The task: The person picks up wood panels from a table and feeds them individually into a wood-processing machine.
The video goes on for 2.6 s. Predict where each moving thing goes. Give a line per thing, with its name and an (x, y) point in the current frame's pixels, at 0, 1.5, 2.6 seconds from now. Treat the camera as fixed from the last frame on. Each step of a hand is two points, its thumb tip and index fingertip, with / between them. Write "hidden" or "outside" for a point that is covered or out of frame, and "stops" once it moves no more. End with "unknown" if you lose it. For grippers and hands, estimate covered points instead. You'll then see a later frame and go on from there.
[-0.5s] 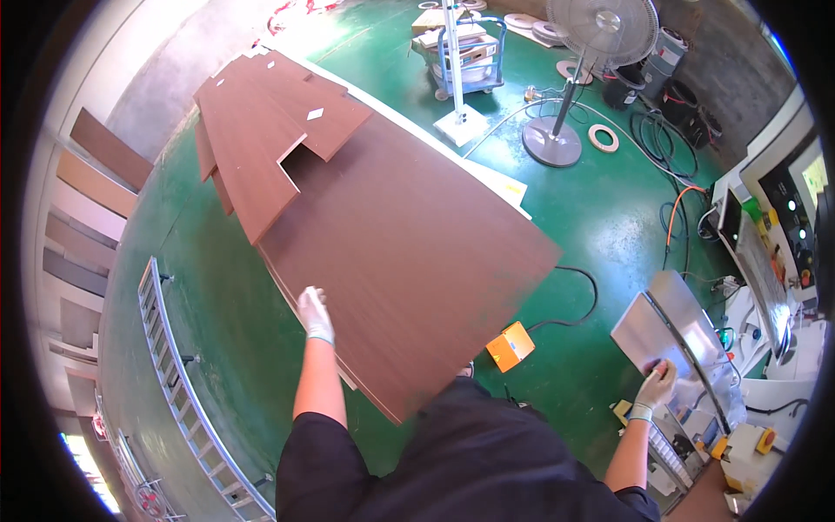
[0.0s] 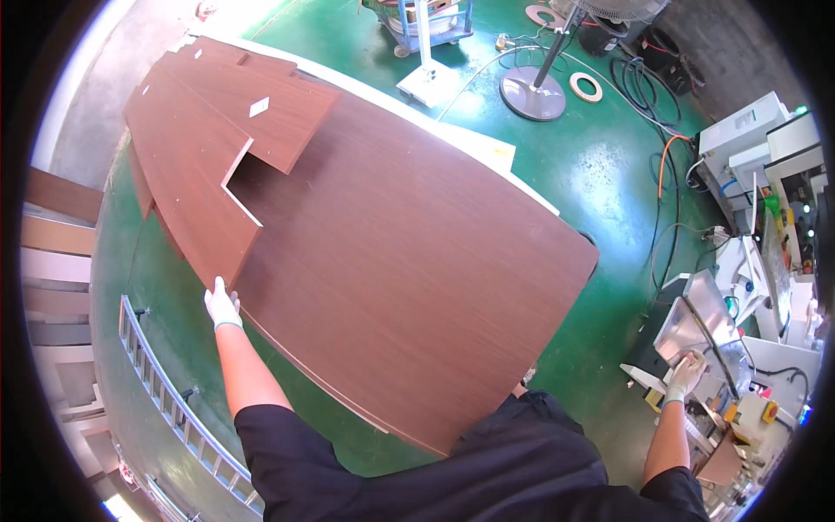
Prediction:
long notched brown wood panel: (174, 159) (233, 429) (160, 346)
left hand: (217, 275)/(213, 283) (379, 482)/(394, 477) (230, 479)/(239, 472)
right hand: (691, 355)/(694, 354) (481, 371)/(478, 353) (221, 361)/(225, 362)

